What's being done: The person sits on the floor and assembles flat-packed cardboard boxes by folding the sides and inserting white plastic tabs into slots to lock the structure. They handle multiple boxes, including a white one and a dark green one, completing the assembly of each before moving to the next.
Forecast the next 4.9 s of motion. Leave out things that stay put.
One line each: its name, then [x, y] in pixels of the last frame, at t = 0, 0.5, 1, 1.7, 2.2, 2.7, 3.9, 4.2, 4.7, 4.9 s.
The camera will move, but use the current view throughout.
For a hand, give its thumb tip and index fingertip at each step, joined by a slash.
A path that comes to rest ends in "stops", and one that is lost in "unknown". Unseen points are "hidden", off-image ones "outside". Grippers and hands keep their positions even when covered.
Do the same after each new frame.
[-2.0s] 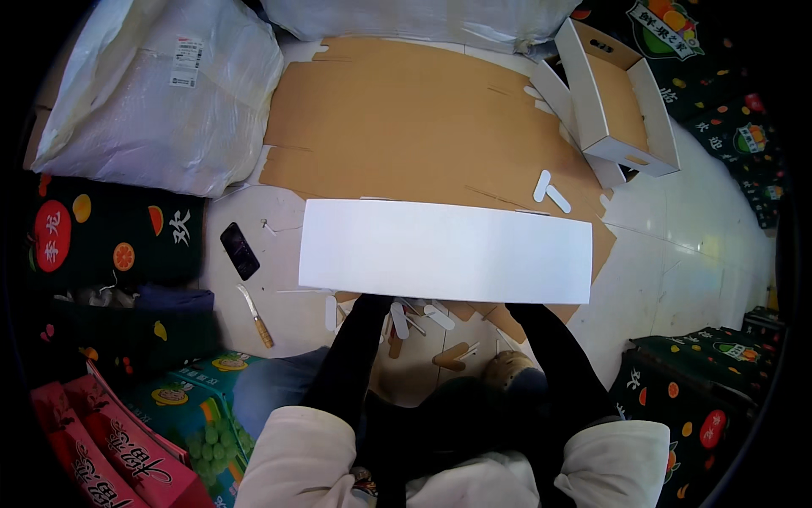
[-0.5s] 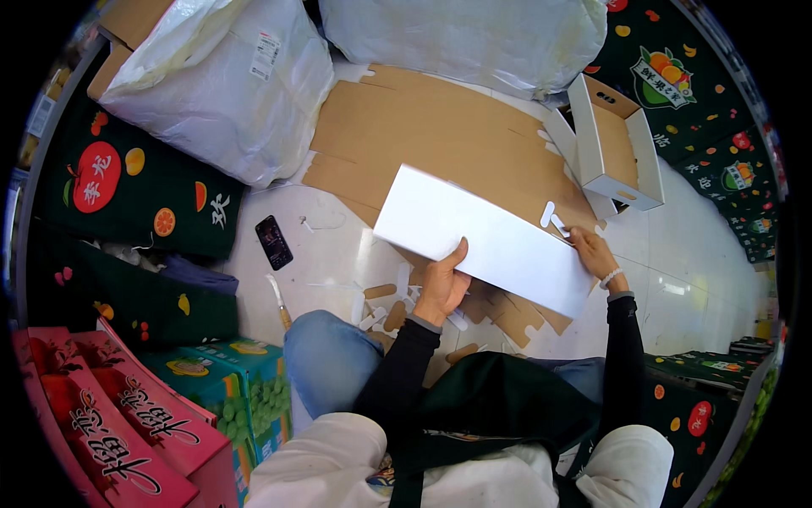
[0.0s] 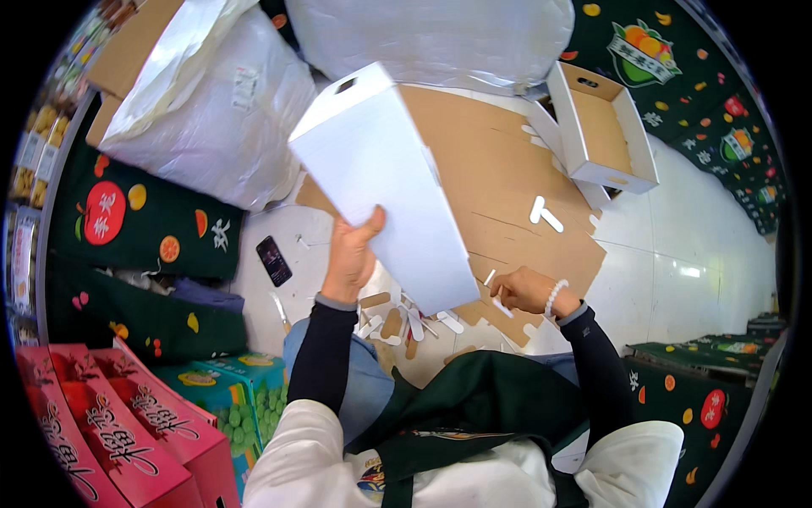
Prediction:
white cardboard tray box: [384, 197] [421, 209] [387, 186] [390, 189] [423, 201] [417, 214] [423, 213] [424, 206] [441, 178] [445, 167]
left hand: [382, 211]/[382, 188] [411, 230]/[413, 203] [283, 241]/[304, 205] [260, 253]/[282, 222] [285, 248]/[313, 223] [304, 228]/[333, 206] [414, 221]/[425, 205] [463, 248]/[468, 236] [453, 283]/[470, 269] [439, 267]/[450, 260]
right hand: [502, 299]/[494, 285] [470, 218]/[477, 196] [517, 239]/[515, 224] [532, 184]/[529, 171] [529, 179]/[527, 167] [524, 205]/[529, 189] [460, 249]/[493, 191] [477, 222]/[502, 175] [553, 205]/[551, 187] [525, 231]/[527, 210]

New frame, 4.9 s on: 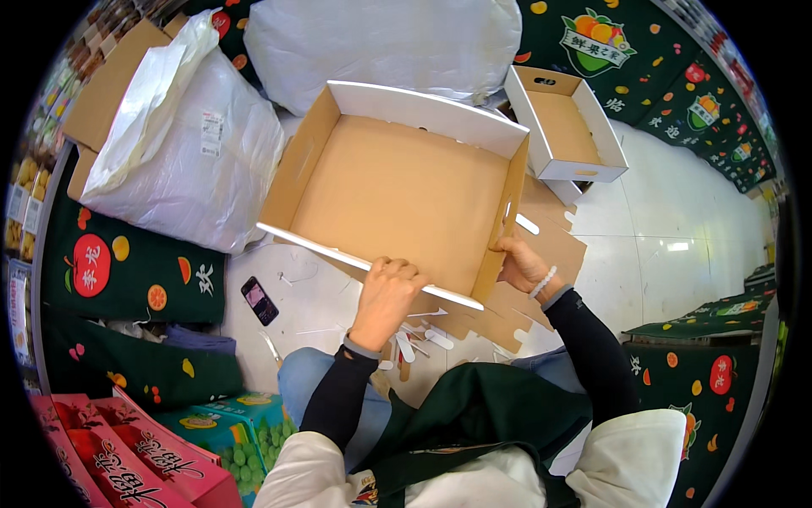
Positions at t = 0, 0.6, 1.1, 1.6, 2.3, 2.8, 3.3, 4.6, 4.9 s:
white cardboard tray box: [403, 190] [565, 106] [573, 108] stops
brown cardboard box with dark outer side: [543, 222] [543, 222] [543, 222] [543, 222] [412, 191] [441, 247] [436, 276] [414, 251] [406, 253]
left hand: [411, 288]/[420, 280] [423, 309]/[430, 286] [417, 359]/[419, 327] [399, 415]/[396, 386] [406, 393]/[406, 362] [399, 312]/[387, 315] [367, 296]/[367, 283] [358, 257]/[354, 246] [346, 302]/[362, 299]
right hand: [492, 240]/[494, 219] [595, 141]/[586, 144] [481, 257]/[476, 230] [459, 269]/[447, 249] [484, 239]/[476, 227] [458, 333]/[450, 320] [445, 311]/[430, 292] [464, 308]/[448, 296] [437, 321]/[427, 288]

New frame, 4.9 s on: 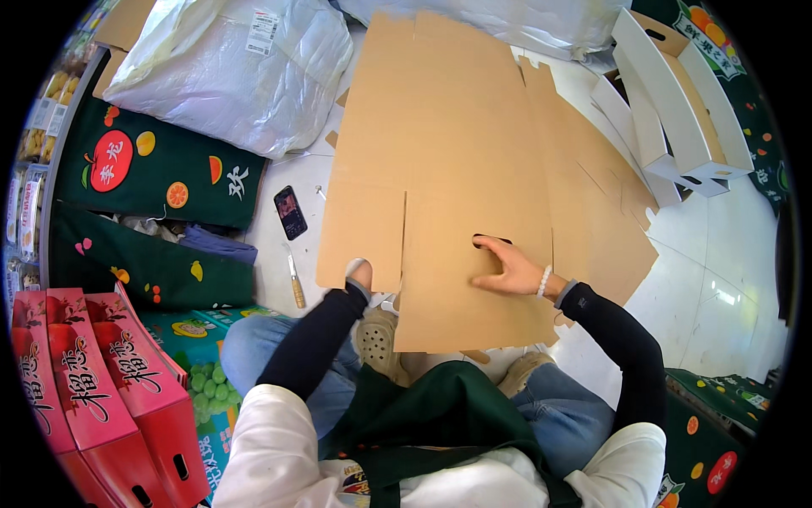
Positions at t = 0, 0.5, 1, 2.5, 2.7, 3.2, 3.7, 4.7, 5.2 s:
brown cardboard box with dark outer side: [457, 184] [460, 186] [461, 198] [474, 206] [468, 218] [468, 235] [492, 236] [481, 223] [483, 224]
left hand: [376, 232]/[396, 233] [382, 252]/[405, 258] [405, 272]/[433, 281] [417, 242]/[428, 246] [428, 308]/[437, 321] [432, 344]/[437, 357] [366, 232]/[341, 218] [345, 209]/[348, 207] [339, 211]/[344, 196]
right hand: [477, 283]/[477, 241] [478, 312]/[476, 248] [477, 328]/[477, 254] [618, 278]/[602, 254] [499, 219]/[483, 195] [426, 224]/[417, 213] [437, 232]/[425, 217] [398, 234]/[404, 219] [417, 285]/[415, 241]

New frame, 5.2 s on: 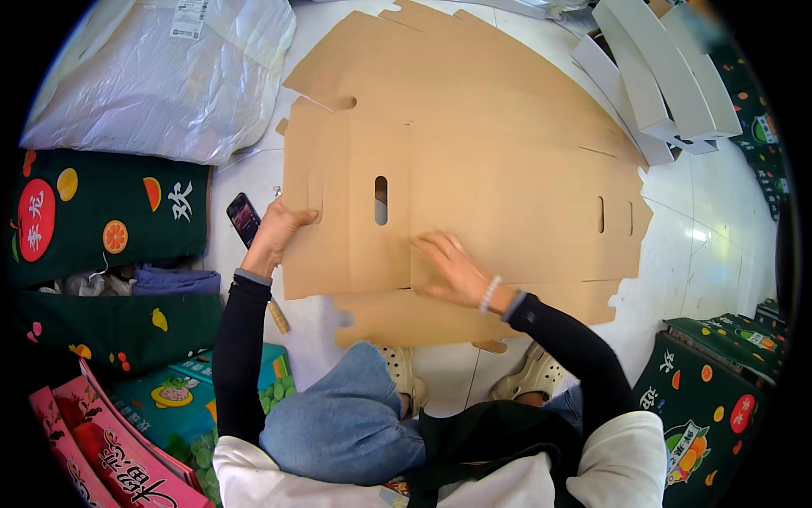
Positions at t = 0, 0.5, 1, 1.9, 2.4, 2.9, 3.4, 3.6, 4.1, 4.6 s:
brown cardboard box with dark outer side: [482, 203] [481, 198] [469, 197] [452, 164] [446, 161] [453, 153] [458, 146] [449, 144] [450, 140] [466, 137]
left hand: [315, 215]/[316, 194] [306, 216]/[304, 178] [261, 191]/[295, 182] [352, 273]/[365, 258] [337, 264]/[346, 255] [403, 322]/[412, 349] [341, 197]/[307, 169] [333, 197]/[302, 182] [355, 189]/[353, 174] [365, 208]/[368, 191]
right hand: [425, 289]/[416, 238] [481, 331]/[462, 302] [523, 303]/[500, 280] [532, 217]/[507, 204] [553, 207]/[529, 199] [528, 263]/[515, 256] [508, 254]/[510, 253] [492, 254]/[495, 246] [468, 253]/[474, 237] [444, 285]/[447, 280]

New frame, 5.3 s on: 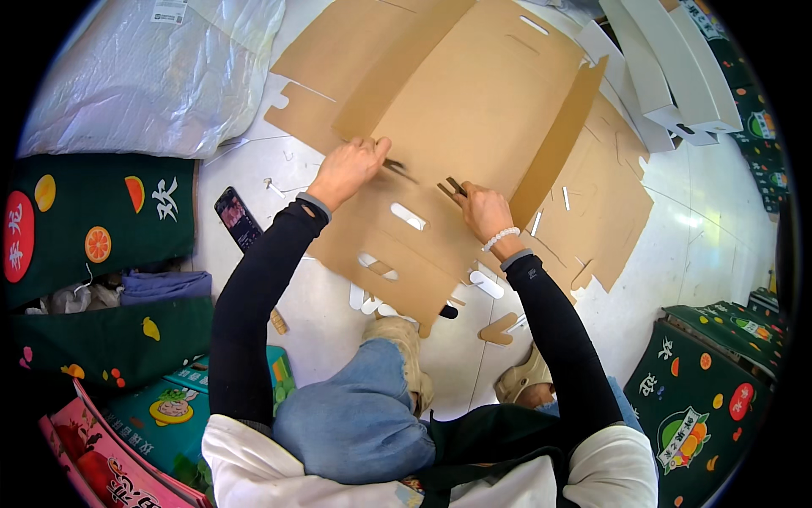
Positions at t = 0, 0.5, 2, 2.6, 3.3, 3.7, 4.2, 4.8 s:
brown cardboard box with dark outer side: [469, 121] [474, 119] [474, 120] [486, 126] [504, 123] [506, 119] [508, 117] [518, 101]
left hand: [370, 161]/[377, 152] [406, 181]/[408, 177] [349, 221]/[351, 227] [370, 213]/[391, 177] [414, 230]/[423, 182] [420, 220]/[439, 184] [424, 199]/[436, 187] [442, 164]/[431, 118]
right hand: [456, 196]/[467, 198] [454, 198]/[466, 196] [445, 196]/[455, 195] [461, 213]/[470, 210] [564, 180]/[594, 177] [576, 202]/[595, 184] [580, 246]/[588, 220] [580, 207]/[600, 180]

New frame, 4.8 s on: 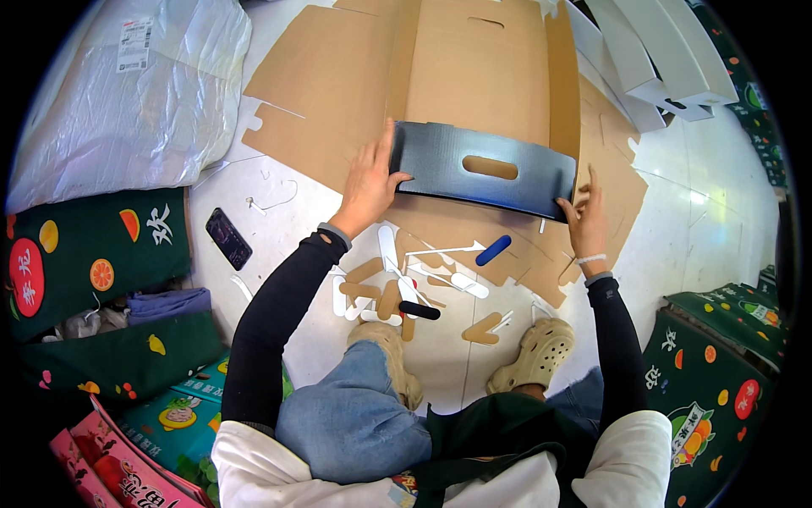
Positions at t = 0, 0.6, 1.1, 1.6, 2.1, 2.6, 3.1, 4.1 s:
brown cardboard box with dark outer side: [482, 95] [482, 97] [506, 98] [522, 99] [516, 126] [529, 139] [520, 99] [453, 168]
left hand: [408, 170]/[391, 125] [429, 203]/[437, 177] [433, 237]/[435, 213] [436, 280]/[435, 217] [428, 267]/[439, 218] [431, 243]/[440, 215] [433, 241]/[435, 217] [435, 272]/[434, 220]
right hand: [563, 200]/[582, 169] [511, 227]/[511, 191] [509, 261]/[501, 232] [497, 289]/[507, 229] [503, 281]/[507, 230] [509, 282]/[527, 236] [558, 295]/[553, 253] [499, 127]/[490, 105]

